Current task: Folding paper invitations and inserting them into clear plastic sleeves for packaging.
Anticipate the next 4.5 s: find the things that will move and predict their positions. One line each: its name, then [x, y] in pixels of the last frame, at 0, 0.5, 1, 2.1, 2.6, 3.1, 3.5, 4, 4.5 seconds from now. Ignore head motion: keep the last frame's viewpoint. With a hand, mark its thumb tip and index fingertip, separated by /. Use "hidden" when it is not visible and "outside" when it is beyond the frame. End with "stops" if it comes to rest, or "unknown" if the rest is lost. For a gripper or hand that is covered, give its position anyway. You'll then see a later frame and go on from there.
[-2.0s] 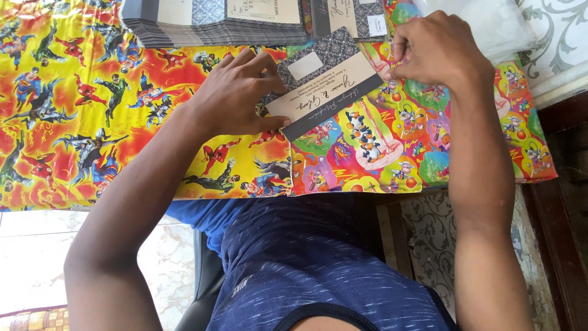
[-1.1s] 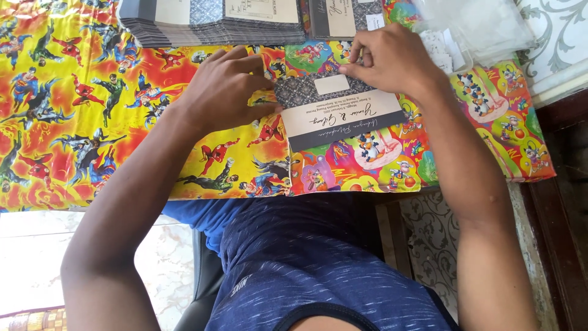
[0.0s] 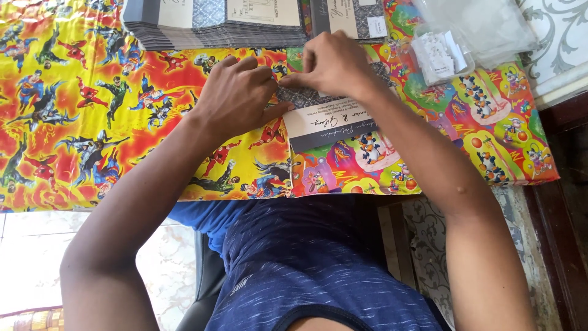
folded navy and cream invitation: [339, 109] [342, 107] [343, 105] [342, 108] [343, 108] [345, 102] [347, 92] [297, 17] [234, 14]
left hand: [294, 108]/[271, 87] [296, 107]/[269, 91] [297, 106]/[272, 89] [295, 108]/[286, 78] [295, 107]/[266, 93] [310, 152]/[306, 113] [318, 130]/[297, 126] [238, 25]/[237, 31] [261, 73]/[265, 72]
right hand: [278, 84]/[309, 76] [370, 66]/[408, 58] [375, 64]/[393, 51] [275, 82]/[298, 77] [353, 68]/[378, 54] [377, 61]/[395, 51] [372, 56]/[391, 44] outside outside

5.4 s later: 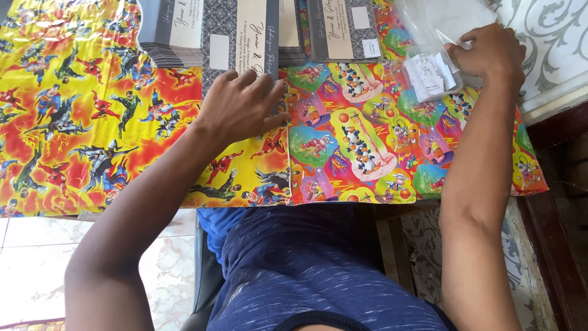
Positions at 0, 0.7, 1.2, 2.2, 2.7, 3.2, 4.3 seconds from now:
clear plastic sleeve: hidden hidden [425, 26] [314, 34] [317, 30] [327, 32] [321, 27]
left hand: [292, 120]/[279, 85] [295, 123]/[283, 96] [295, 93]/[287, 61] [283, 42]/[283, 51] [268, 20]/[271, 20] [273, 27]/[255, 15] [273, 23]/[263, 26]
right hand: [444, 45]/[460, 42] [445, 45]/[460, 41] outside [351, 42]/[336, 43] [360, 28]/[358, 19] [377, 12]/[374, 12] [371, 16]/[372, 13]

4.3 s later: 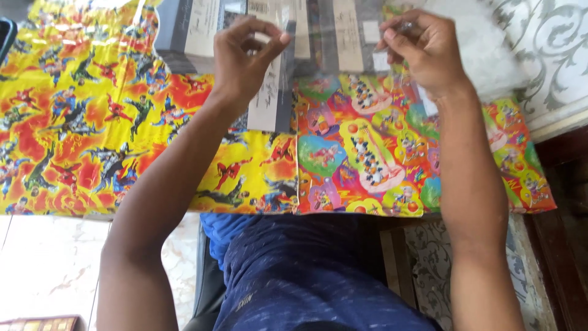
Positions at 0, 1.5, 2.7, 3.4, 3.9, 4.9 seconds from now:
clear plastic sleeve: [335, 42] [343, 49] [354, 47] [351, 49] [343, 53] [337, 62]
left hand: [289, 37]/[279, 40] [290, 39]/[264, 30] [308, 70]/[285, 60] [287, 67]/[286, 68] [282, 42]/[268, 29] [300, 56]/[290, 44]
right hand: [384, 34]/[386, 30] [390, 31]/[389, 31] [413, 19]/[414, 19] [415, 17]/[419, 11] [398, 27]/[401, 27] [356, 51]/[363, 27]

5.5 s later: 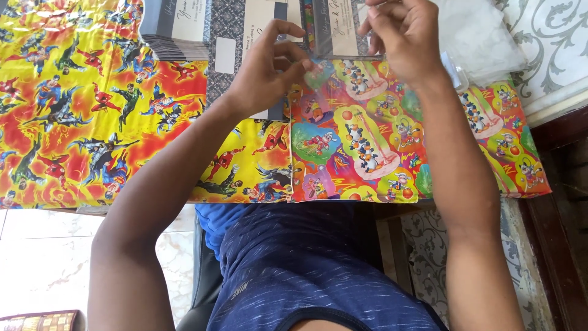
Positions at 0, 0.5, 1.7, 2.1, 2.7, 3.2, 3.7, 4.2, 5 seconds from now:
clear plastic sleeve: [331, 55] [313, 66] [310, 75] [309, 74] [300, 80] [297, 83] [295, 92] [293, 88] [287, 82]
left hand: [310, 66]/[301, 40] [297, 60]/[286, 41] [285, 69]/[283, 22] [316, 63]/[294, 26] [301, 38]/[285, 7] [298, 35]/[301, 31] [301, 43]/[288, 53] [272, 39]/[293, 31] [282, 52]/[296, 34]
right hand: [369, 11]/[365, 8] [339, 47]/[342, 14] [329, 49]/[335, 29] [321, 55]/[322, 43] [324, 51]/[324, 46] [323, 53]/[322, 47] [316, 62]/[317, 52] [313, 66]/[310, 55] [306, 81]/[301, 61]

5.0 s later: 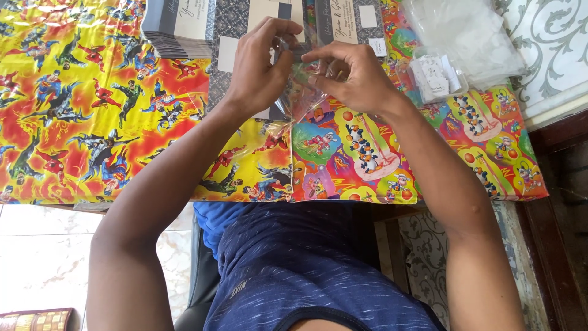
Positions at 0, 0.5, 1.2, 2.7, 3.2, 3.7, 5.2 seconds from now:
folded navy and cream invitation: [251, 58] [251, 58] [251, 58] hidden [337, 34] [341, 49] [329, 78]
clear plastic sleeve: [289, 81] [267, 77] [249, 70] [225, 61] [225, 59] [225, 58] [227, 78]
left hand: [284, 52]/[299, 33] [265, 34]/[281, 17] [256, 25]/[266, 10] [257, 33]/[262, 9] [262, 33]/[260, 20] [274, 44]/[275, 16] [256, 33]/[266, 29]
right hand: [308, 80]/[303, 60] [311, 69]/[309, 52] [320, 68]/[311, 55] unknown

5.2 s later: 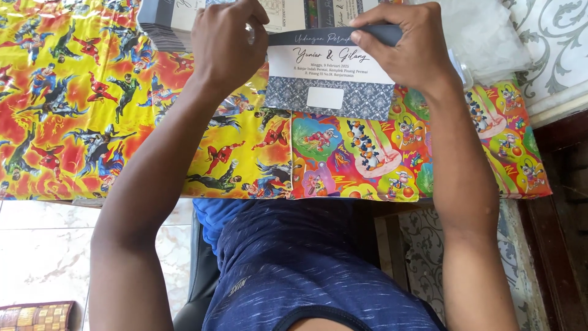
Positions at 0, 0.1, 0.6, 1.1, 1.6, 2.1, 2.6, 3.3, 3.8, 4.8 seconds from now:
folded navy and cream invitation: [331, 73] [332, 73] [337, 75] [347, 73] [345, 76] [341, 76] [341, 74] [332, 74] [333, 73] [335, 56]
clear plastic sleeve: [225, 72] [227, 72] [235, 74] [239, 73] [239, 82] [237, 82] [234, 79] [224, 75] [221, 67] [220, 39]
left hand: [255, 25]/[265, 22] [258, 25]/[268, 23] [273, 27]/[273, 30] [276, 29]/[273, 9] [275, 41]/[272, 22] [286, 40]/[272, 23] [291, 39]/[283, 26] [275, 23]/[283, 24] [284, 31]/[281, 22] [315, 110]/[299, 6]
right hand: [352, 33]/[353, 23] [354, 33]/[353, 24] [358, 32]/[359, 26] [368, 28]/[368, 22] [366, 32]/[366, 26] [360, 33]/[361, 28] [361, 30]/[362, 25] [354, 31]/[354, 25] [356, 29]/[357, 24] [367, 17]/[366, 10]

